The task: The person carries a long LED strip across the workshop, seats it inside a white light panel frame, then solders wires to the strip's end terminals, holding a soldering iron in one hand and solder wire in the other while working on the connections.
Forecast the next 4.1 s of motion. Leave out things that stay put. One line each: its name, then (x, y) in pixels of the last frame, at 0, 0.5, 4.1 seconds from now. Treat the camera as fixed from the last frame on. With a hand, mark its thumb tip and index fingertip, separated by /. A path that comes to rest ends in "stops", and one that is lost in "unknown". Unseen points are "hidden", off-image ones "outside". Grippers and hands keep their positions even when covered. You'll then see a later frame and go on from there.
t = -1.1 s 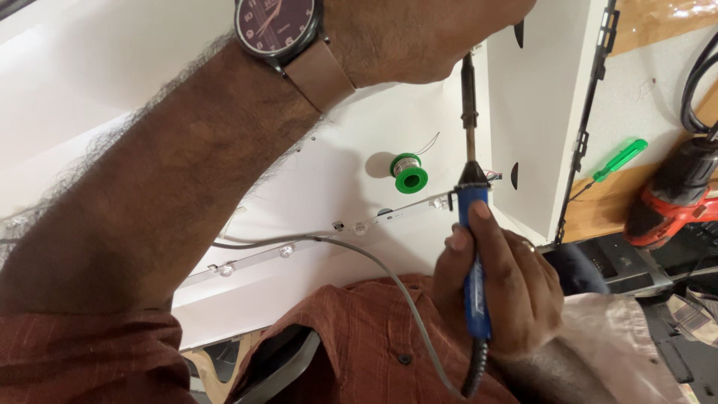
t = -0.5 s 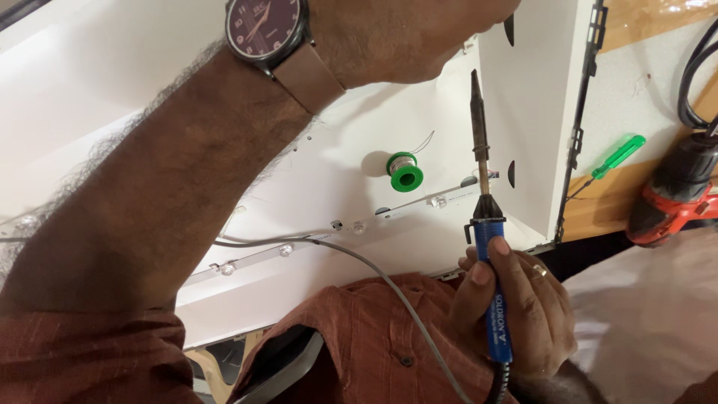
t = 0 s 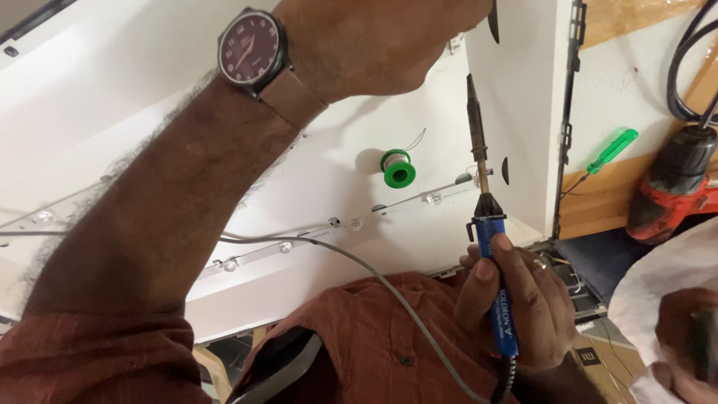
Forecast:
blue soldering iron: (489, 221) (498, 233) (511, 247)
thin red and white lead wires: hidden (453, 24) (459, 3)
left hand: (443, 10)/(457, 17) (405, 72)/(415, 36) unknown
right hand: (493, 255)/(507, 232) (500, 264)/(511, 247) (519, 285)/(534, 266)

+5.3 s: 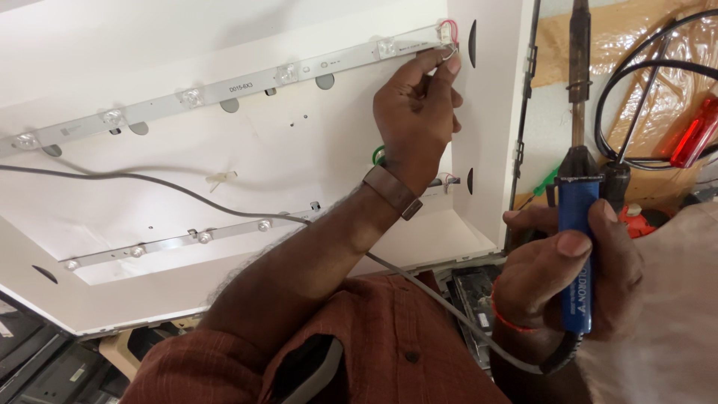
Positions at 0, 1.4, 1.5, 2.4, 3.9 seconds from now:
blue soldering iron: (579, 180) (513, 28) (510, 28) (521, 28) (495, 40)
left hand: (455, 60)/(456, 54) (456, 76)/(460, 61) (455, 76)/(459, 61) (460, 62)/(454, 41) (455, 63)/(449, 43)
right hand: (573, 244)/(605, 210) (475, 67)/(481, 58) (472, 64)/(479, 57) (457, 53)/(487, 39) (472, 60)/(475, 41)

